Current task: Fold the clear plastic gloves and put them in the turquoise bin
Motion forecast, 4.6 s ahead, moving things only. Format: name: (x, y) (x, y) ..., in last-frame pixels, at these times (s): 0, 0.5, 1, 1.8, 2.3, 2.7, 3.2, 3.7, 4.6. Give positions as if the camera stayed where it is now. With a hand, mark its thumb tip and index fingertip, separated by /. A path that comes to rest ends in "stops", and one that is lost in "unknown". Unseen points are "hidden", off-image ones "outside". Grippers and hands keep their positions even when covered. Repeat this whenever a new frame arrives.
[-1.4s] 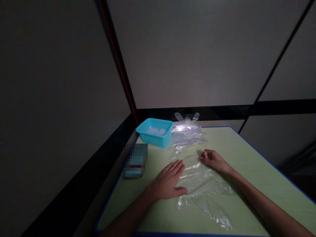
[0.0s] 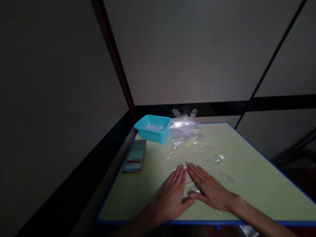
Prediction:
clear plastic glove: (197, 174) (196, 174) (196, 175) (199, 173) (202, 188) (196, 177) (198, 182) (199, 177) (199, 179)
right hand: (192, 197)/(185, 169) (199, 202)/(191, 172) (220, 214)/(204, 194) (227, 180)/(226, 185) (223, 144)/(226, 147) (205, 150)/(205, 150) (202, 166)/(196, 154) (210, 156)/(200, 142) (196, 159)/(190, 149)

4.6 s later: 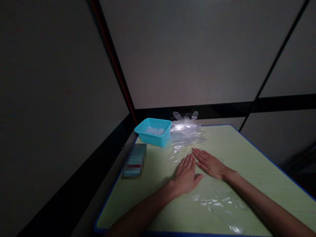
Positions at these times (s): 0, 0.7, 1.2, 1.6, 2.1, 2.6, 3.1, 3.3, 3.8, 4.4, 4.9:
right hand: (197, 164)/(192, 153) (205, 163)/(204, 149) (220, 177)/(216, 160) (219, 176)/(215, 160) (219, 176)/(215, 159) (219, 175)/(217, 158) (220, 208)/(218, 178) (225, 213)/(222, 180) (226, 213)/(221, 182) (226, 214)/(222, 180) (235, 204)/(229, 173)

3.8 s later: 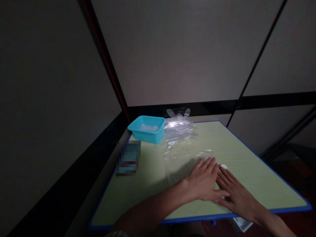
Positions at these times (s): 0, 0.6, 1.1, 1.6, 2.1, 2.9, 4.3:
left hand: (229, 194)/(218, 164) (187, 180)/(185, 162) (183, 181)/(182, 161) (183, 182)/(182, 161) (168, 181)/(168, 161) (182, 165)/(179, 151) (168, 151)/(170, 153)
right hand: (215, 199)/(211, 172) (215, 199)/(211, 170) (222, 190)/(217, 164) (190, 157)/(187, 145) (191, 155)/(187, 145) (192, 155)/(187, 146) (195, 142)/(195, 145)

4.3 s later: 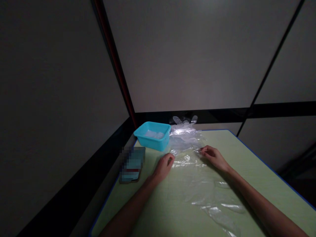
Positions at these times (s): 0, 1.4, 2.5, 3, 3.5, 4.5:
clear plastic glove: (197, 183) (199, 190) (198, 189) (198, 183) (198, 184) (199, 180)
left hand: (173, 160)/(175, 161) (198, 181)/(194, 164) (176, 180)/(175, 164) unknown
right hand: (202, 152)/(202, 154) (200, 188)/(193, 167) (201, 189)/(195, 167) (204, 185)/(197, 163) unknown

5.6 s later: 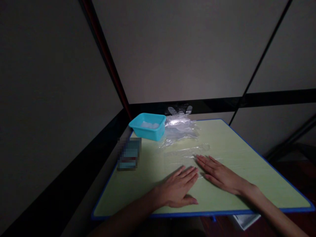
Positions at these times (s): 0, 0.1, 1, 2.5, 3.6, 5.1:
clear plastic glove: (192, 165) (191, 164) (191, 165) (193, 179) stops
right hand: (205, 177)/(196, 161) (205, 179)/(196, 162) (206, 178)/(198, 161) (188, 161)/(177, 154) (215, 177)/(206, 173) (208, 190)/(196, 166)

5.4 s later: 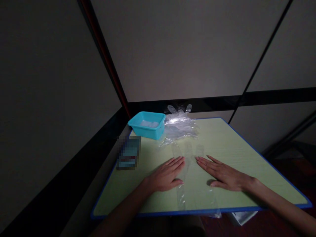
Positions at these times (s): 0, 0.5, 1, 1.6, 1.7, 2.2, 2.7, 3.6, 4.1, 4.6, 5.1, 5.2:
right hand: (211, 187)/(198, 163) (219, 168)/(207, 158) (216, 179)/(204, 168) (209, 177)/(198, 158) (203, 181)/(193, 159) (200, 182)/(190, 159) (207, 150)/(198, 154) (207, 156)/(205, 167) (208, 153)/(207, 165) (214, 168)/(214, 171) (219, 217)/(208, 202) (218, 215)/(208, 203)

